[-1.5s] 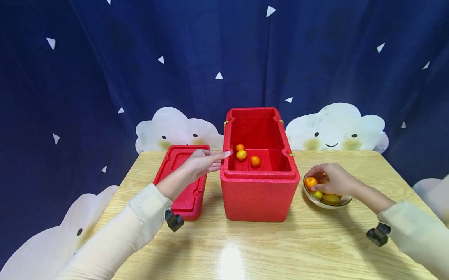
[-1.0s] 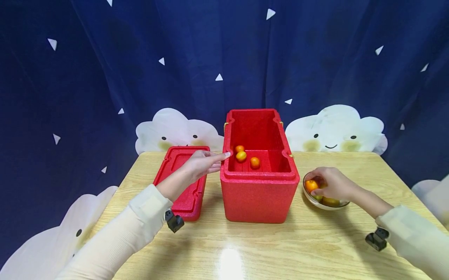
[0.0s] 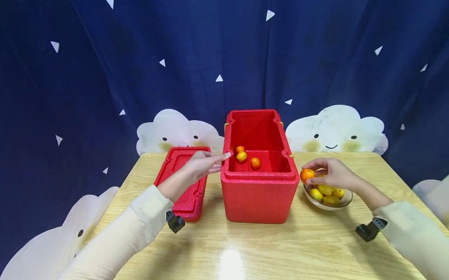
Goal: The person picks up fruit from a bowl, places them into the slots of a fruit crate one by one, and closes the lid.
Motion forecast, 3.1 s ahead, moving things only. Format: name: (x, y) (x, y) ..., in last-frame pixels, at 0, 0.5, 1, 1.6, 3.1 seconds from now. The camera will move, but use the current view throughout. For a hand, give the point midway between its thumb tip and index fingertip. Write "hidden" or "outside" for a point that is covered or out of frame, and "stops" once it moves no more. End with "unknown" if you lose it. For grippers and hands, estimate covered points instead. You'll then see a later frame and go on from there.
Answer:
small orange tangerine: (307, 175) (305, 166) (302, 153) (298, 143) (272, 123)
right hand: (307, 176) (305, 167) (301, 154) (298, 144) (273, 123)

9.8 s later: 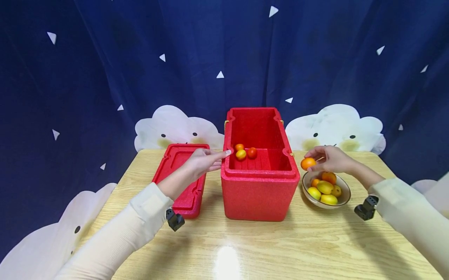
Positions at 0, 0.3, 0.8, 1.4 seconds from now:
small orange tangerine: (309, 164) (308, 161) (305, 150) (301, 133)
right hand: (309, 165) (309, 162) (305, 152) (302, 135)

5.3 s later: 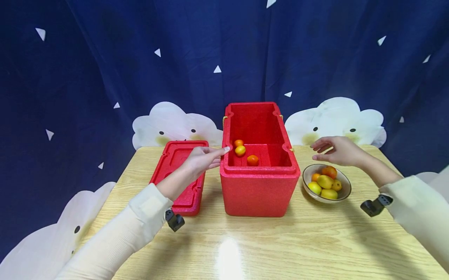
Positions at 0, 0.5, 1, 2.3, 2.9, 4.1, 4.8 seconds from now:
yellow lemon: (326, 181) (326, 181) (325, 182) (315, 168) (310, 155) (301, 133) (283, 124)
right hand: (313, 154) (323, 177) (321, 183) (313, 169) (308, 156) (299, 133) (282, 125)

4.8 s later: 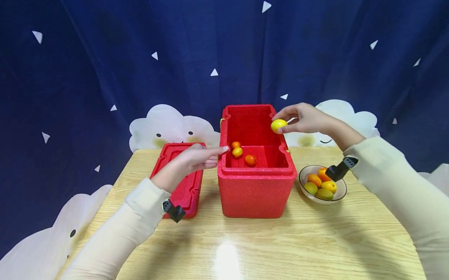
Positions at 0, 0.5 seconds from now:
yellow lemon: (279, 126) (267, 120)
right hand: (278, 127) (266, 122)

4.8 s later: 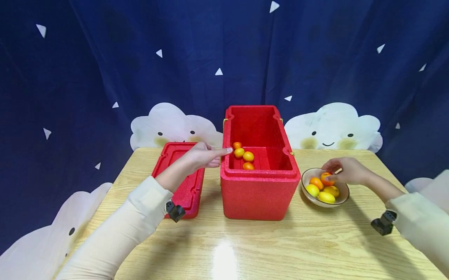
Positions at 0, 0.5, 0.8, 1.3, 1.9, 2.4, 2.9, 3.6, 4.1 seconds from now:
small orange tangerine: (328, 179) (327, 180) (328, 181) (328, 179) (320, 174) (311, 166) (306, 153) (299, 138) (295, 127)
right hand: (324, 176) (325, 181) (327, 182) (326, 180) (318, 175) (311, 166) (307, 153) (300, 138) (295, 127)

